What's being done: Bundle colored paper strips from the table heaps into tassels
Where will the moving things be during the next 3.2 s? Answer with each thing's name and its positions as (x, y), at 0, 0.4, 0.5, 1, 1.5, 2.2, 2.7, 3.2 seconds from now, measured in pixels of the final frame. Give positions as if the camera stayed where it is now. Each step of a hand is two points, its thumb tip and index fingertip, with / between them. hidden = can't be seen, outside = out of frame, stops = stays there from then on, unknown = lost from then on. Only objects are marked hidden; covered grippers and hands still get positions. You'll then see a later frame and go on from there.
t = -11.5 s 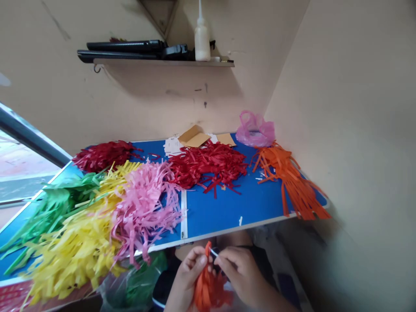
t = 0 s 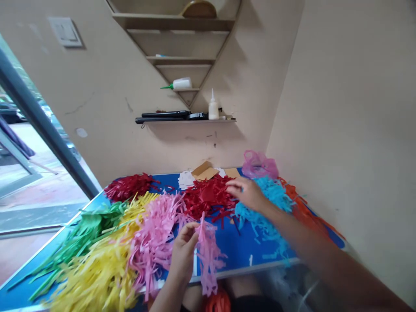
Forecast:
white string: (307, 295) (307, 295) (307, 295) (307, 295) outside (317, 286) (316, 311) outside
pink paper tassel: (209, 254) (202, 267) (198, 285) (189, 300) hidden hidden hidden hidden
left hand: (203, 229)/(201, 225) (198, 248)/(200, 231) (200, 247)/(201, 233) (192, 243)/(193, 246) outside/(269, 303) (238, 284)/(235, 291) (280, 310)/(279, 296) (289, 286)/(305, 277)
right hand: (228, 189)/(226, 185) (199, 242)/(197, 246) (198, 241)/(196, 246) (208, 248)/(207, 230) outside outside (311, 255)/(311, 261) (310, 264)/(321, 284)

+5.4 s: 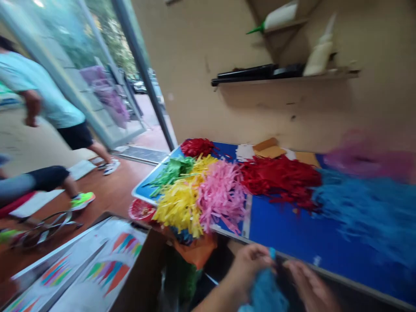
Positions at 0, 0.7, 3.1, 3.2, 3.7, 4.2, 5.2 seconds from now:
white string: hidden (296, 255) hidden (380, 286) stops
light blue paper tassel: (266, 292) (270, 288) hidden hidden hidden hidden (269, 264)
red fringed paper sheet: hidden hidden (291, 161) (289, 179) (298, 225) (286, 222) (293, 232)
left hand: (274, 264)/(271, 261) (273, 254)/(269, 259) (288, 171)/(282, 158) (270, 188)/(261, 176) (299, 255)/(305, 237) (274, 233)/(280, 228) (272, 238)/(283, 241)
right hand: (290, 267)/(284, 270) (289, 261)/(290, 288) (309, 168)/(303, 171) (315, 199)/(305, 199) (311, 255)/(303, 253) (328, 240)/(320, 232) (303, 258)/(302, 248)

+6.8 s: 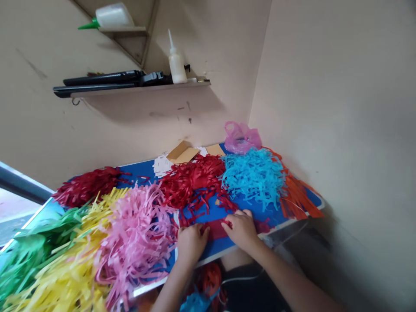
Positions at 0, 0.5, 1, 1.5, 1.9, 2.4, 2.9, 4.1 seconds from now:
left hand: (207, 226)/(204, 233) (207, 225)/(207, 221) (204, 237)/(209, 233) (204, 228)/(206, 231) (204, 223)/(202, 231) (212, 230)/(212, 226) (203, 231)/(206, 233) (205, 229)/(207, 232)
right hand: (224, 222)/(226, 225) (224, 220)/(223, 216) (233, 231)/(225, 228) (220, 219)/(222, 223) (218, 216)/(222, 220) (219, 220)/(220, 224) (222, 223)/(226, 224) (214, 225)/(215, 227)

